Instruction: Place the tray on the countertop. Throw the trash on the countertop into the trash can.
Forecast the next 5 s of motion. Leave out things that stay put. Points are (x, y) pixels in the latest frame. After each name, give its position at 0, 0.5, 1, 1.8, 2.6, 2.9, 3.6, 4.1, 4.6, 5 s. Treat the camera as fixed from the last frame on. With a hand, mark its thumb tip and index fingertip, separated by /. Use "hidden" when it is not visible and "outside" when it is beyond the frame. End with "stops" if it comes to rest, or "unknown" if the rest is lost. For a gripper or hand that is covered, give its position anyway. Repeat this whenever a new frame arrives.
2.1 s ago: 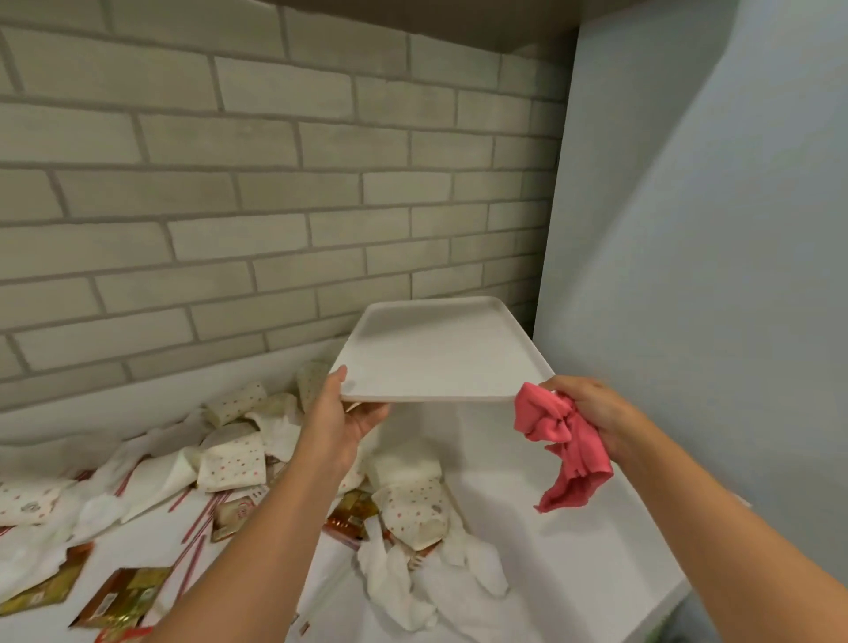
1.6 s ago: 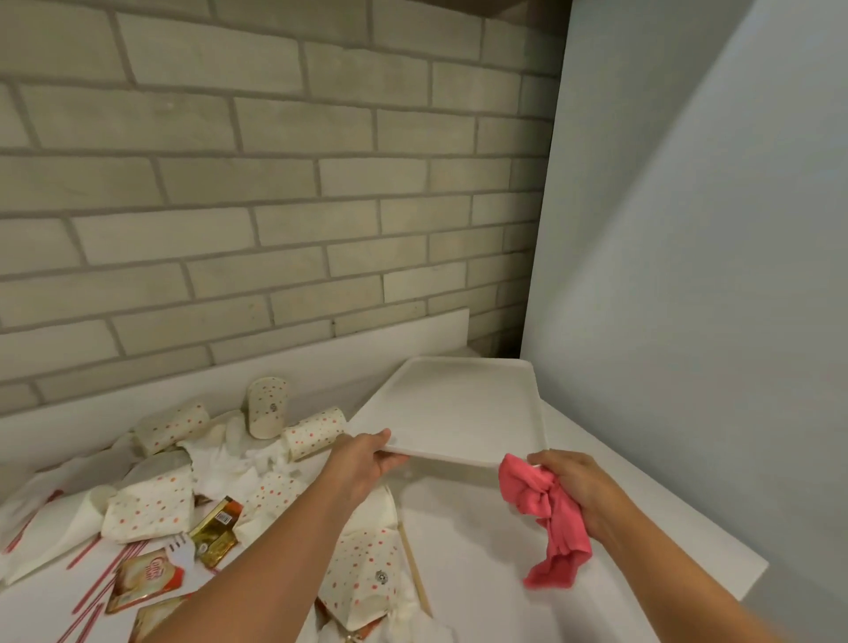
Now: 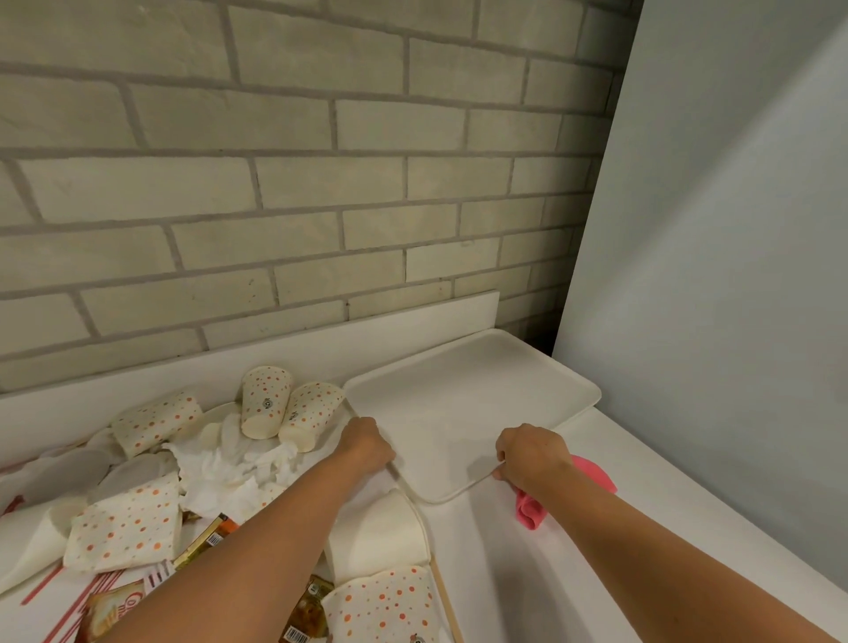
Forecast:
pink cloth: (563, 491) (526, 487) (587, 452) (605, 470) stops
polka-dot paper cup: (310, 415) (310, 415) (310, 415) (310, 415) (328, 403) (332, 372) (503, 563) outside outside outside
plain white paper cup: (379, 537) (379, 537) (379, 537) (379, 537) (372, 534) (376, 487) outside outside outside outside
left hand: (387, 444)/(366, 420) (399, 441)/(379, 412) (400, 442)/(380, 412) (348, 393)/(350, 378) (326, 429)/(313, 390) (333, 398)/(312, 353) (512, 563)/(463, 509) outside outside outside
right hand: (496, 464)/(504, 447) (486, 454)/(496, 439) (562, 446)/(585, 425) (468, 407)/(470, 386) (390, 515)/(398, 511) (399, 472)/(398, 474) (610, 642)/(624, 634) outside outside outside

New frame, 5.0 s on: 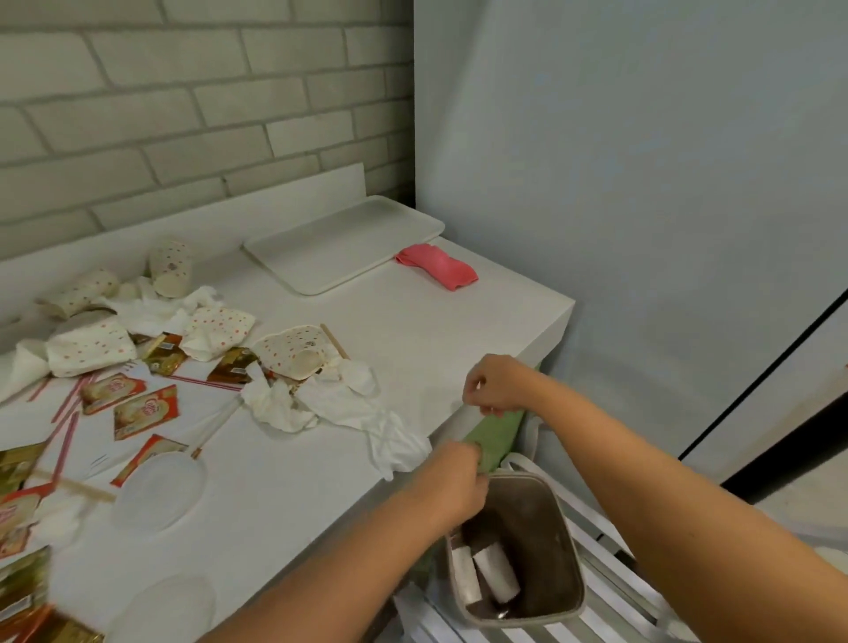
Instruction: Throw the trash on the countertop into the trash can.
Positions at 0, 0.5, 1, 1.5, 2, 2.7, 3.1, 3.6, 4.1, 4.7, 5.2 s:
flattened polka-dot paper cup: (295, 351) (295, 351) (306, 338) (289, 322) (389, 284) (481, 509) (469, 527) stops
long white tissue: (368, 420) (388, 450) (355, 404) (424, 332) (492, 412) (490, 571) (490, 571) (490, 571) hidden hidden hidden
crumpled white tissue: (274, 403) (274, 403) (274, 403) (274, 403) (274, 403) (274, 403) (274, 403) (275, 418) (276, 434) (246, 384) (328, 354)
small tissue with wooden stirrer: (350, 374) (350, 374) (350, 374) (350, 374) (350, 374) (350, 374) (350, 374) (350, 374) (330, 351) (340, 355) (405, 354)
left hand: (485, 465)/(479, 457) (336, 385)/(336, 404) (322, 343)/(284, 319) (280, 334)/(263, 324) (377, 288)/(364, 258) (479, 516)/(480, 484) (471, 434)/(473, 427) (318, 408)/(312, 369) (288, 437)/(273, 394) (225, 389)/(233, 357) (293, 352)/(306, 335)
right hand: (473, 397)/(469, 404) (342, 435)/(342, 379) (369, 365)/(360, 371) (436, 318)/(425, 305) (492, 404)/(496, 393) (551, 545)/(545, 515) (500, 426)/(509, 434) (356, 358)/(352, 339) (332, 352)/(332, 349) (355, 352)/(356, 353) (397, 350)/(397, 358)

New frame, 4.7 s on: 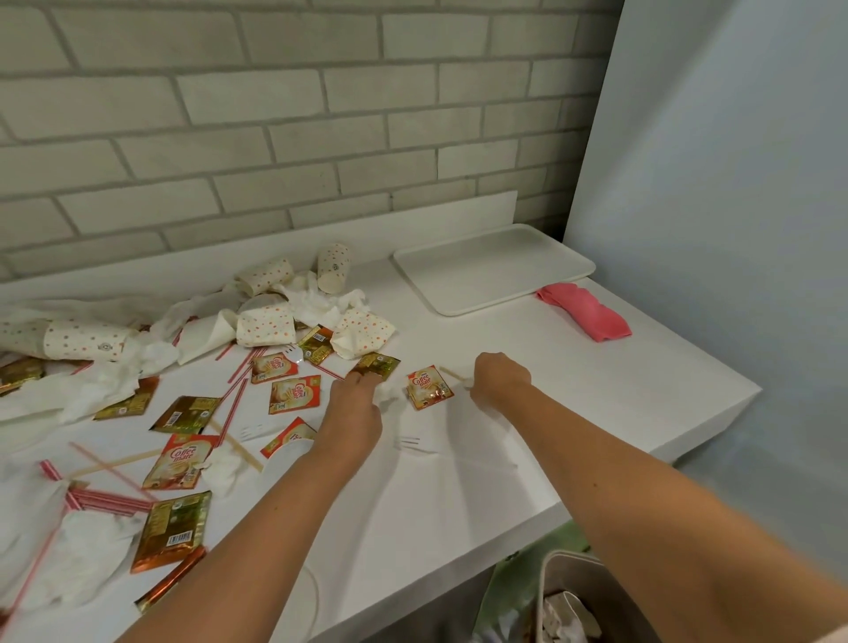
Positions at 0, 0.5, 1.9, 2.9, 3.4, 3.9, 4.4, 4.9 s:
crumpled white tissue: (384, 395) (474, 391) outside hidden hidden hidden hidden hidden
small tissue with wooden stirrer: (468, 384) (541, 404) hidden hidden hidden hidden hidden hidden
translucent round plastic lid: (288, 464) (288, 464) (288, 464) (300, 459) (438, 435) (640, 605) outside outside
translucent round plastic lid: (299, 603) (299, 603) (299, 603) (282, 610) (377, 480) (591, 580) outside outside
left hand: (366, 395)/(376, 365) (438, 379)/(450, 363) (547, 540)/(546, 559) outside/(314, 542) (376, 477)/(378, 441) (582, 584)/(590, 528) (581, 614)/(581, 562) (604, 598)/(588, 559)
right hand: (485, 386)/(485, 387) (536, 399)/(532, 406) (541, 528)/(563, 545) (292, 476)/(317, 421) (444, 408)/(436, 387) (633, 547)/(618, 543) outside/(671, 615) (643, 611)/(645, 591)

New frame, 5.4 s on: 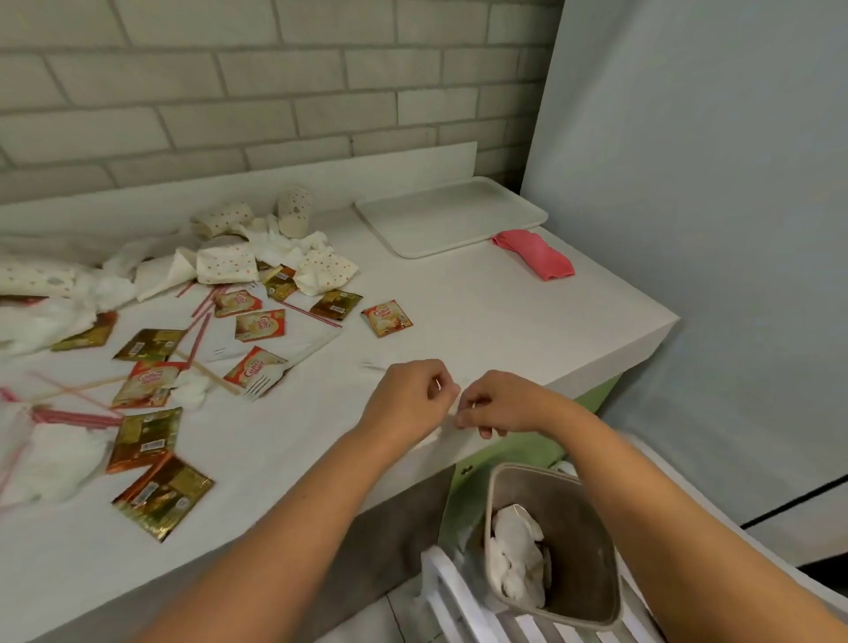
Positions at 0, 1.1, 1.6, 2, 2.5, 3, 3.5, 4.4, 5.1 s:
bunch of gold and orange sachets: (155, 469) (218, 448) (207, 425) (202, 422) (191, 430) (180, 435) (114, 447) (120, 447) (143, 443)
wad of white tissues: (56, 461) (56, 461) (56, 461) (56, 461) outside outside outside outside outside
left hand: (457, 379)/(453, 385) (166, 431)/(122, 418) (148, 435)/(135, 408) (108, 432)/(121, 400) (62, 478)/(72, 436) outside outside outside outside
right hand: (451, 417)/(462, 430) (199, 458)/(215, 447) (175, 429)/(172, 418) (163, 438)/(180, 398) (160, 440)/(153, 416) (146, 447)/(148, 425) (64, 462)/(73, 433) (65, 467)/(79, 430) (88, 459)/(104, 425)

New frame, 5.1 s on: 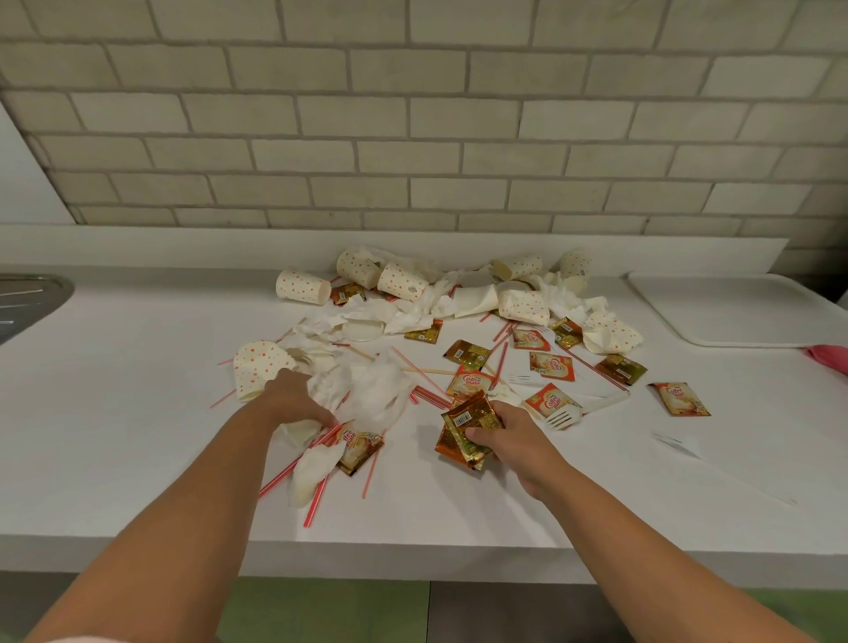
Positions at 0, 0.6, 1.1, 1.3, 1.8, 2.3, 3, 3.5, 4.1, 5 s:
bunch of gold and orange sachets: (469, 431) (529, 405) outside outside outside hidden hidden hidden hidden hidden
wad of white tissues: (339, 392) (411, 325) (796, 486) outside outside outside stops
white plastic fork: (584, 408) (584, 408) (584, 408) (584, 408) (584, 408) (584, 408) (584, 408) (623, 410) (586, 405) (361, 421)
clear plastic fork: (717, 465) (717, 465) (717, 465) (717, 465) (717, 465) (717, 465) (689, 458) (671, 453) (630, 384) (367, 393)
left hand: (342, 419)/(307, 383) (444, 341)/(413, 311) outside/(847, 498) outside outside outside (754, 454)/(754, 461) (599, 414)/(595, 396) (596, 386)/(596, 382) (380, 372)/(382, 383)
right hand: (464, 429)/(465, 407) (527, 406)/(526, 387) outside outside outside outside (781, 465)/(765, 458) (698, 453)/(688, 453) (623, 383)/(623, 391) (424, 406)/(410, 391)

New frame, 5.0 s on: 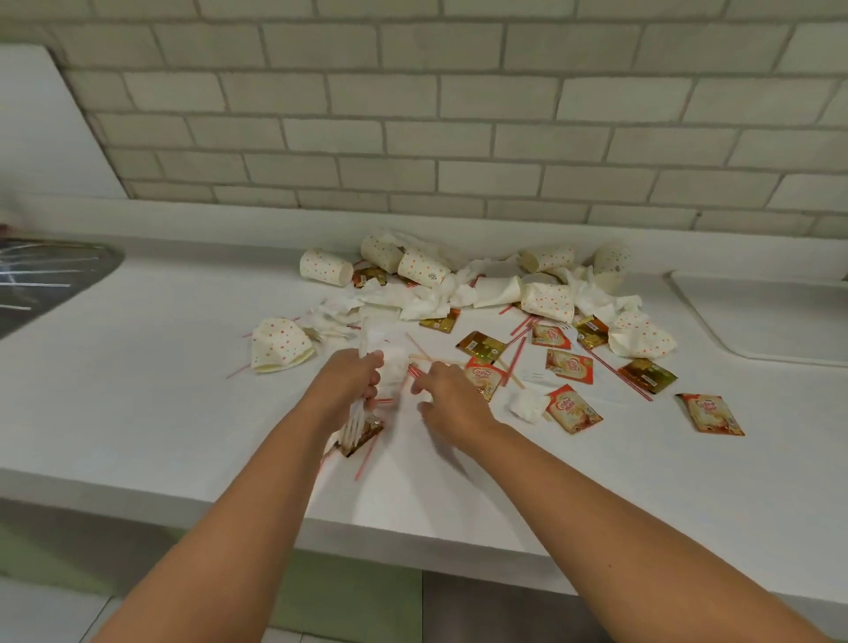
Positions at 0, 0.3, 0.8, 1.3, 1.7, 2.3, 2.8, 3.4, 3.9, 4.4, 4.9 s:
white plastic fork: (358, 404) (349, 417) (364, 416) (431, 414) (606, 469) outside outside hidden hidden hidden hidden
clear plastic fork: (366, 378) (361, 377) (378, 369) (450, 376) (636, 434) outside outside hidden hidden hidden hidden
orange creamer sachet with tissue scrap: (571, 410) (563, 407) (549, 402) (566, 415) (715, 434) outside outside outside hidden hidden hidden
left hand: (382, 358)/(381, 368) (374, 366)/(372, 378) (392, 373)/(392, 385) (458, 383)/(463, 393) (630, 437)/(643, 453) outside outside outside (619, 425)/(621, 409) (360, 407)/(362, 388) (325, 432)/(304, 411)
right hand: (425, 396)/(414, 379) (522, 390)/(544, 356) (533, 410)/(564, 389) (554, 409)/(570, 414) (704, 426)/(713, 426) outside outside outside (634, 437)/(620, 435) (413, 414)/(414, 411) (354, 403)/(355, 380)

